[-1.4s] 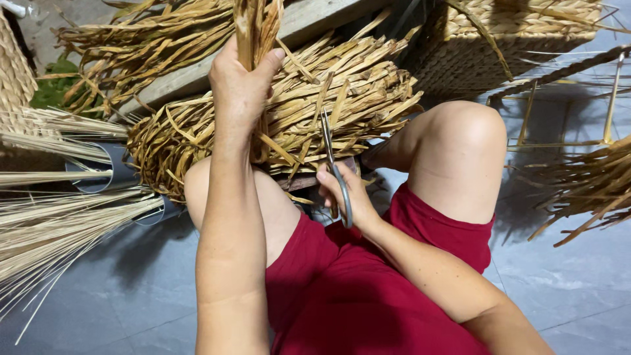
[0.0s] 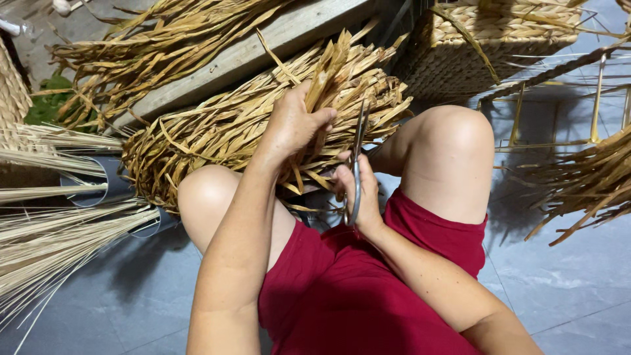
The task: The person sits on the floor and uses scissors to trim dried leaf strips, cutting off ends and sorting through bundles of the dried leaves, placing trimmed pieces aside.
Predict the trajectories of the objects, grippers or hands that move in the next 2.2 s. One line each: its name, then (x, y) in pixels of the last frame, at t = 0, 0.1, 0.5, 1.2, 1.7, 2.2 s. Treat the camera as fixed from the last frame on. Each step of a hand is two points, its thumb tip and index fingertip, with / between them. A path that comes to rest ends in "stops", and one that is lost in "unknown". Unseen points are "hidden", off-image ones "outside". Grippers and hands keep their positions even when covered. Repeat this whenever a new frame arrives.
bunch of dried leaf strips: (321, 89) (326, 94) (334, 99) (340, 105) (339, 104) (279, 68)
grey-handled scissors: (356, 160) (359, 155) (362, 146) (365, 143) (371, 140) (332, 168)
left hand: (334, 113)/(330, 98) (336, 117)/(333, 100) (343, 124)/(336, 104) (349, 132)/(344, 123) (347, 127)/(343, 118) (301, 85)/(291, 71)
right hand: (341, 168)/(341, 158) (344, 159)/(343, 150) (348, 149)/(343, 143) (351, 148)/(345, 147) (361, 144)/(351, 147) (321, 176)/(323, 179)

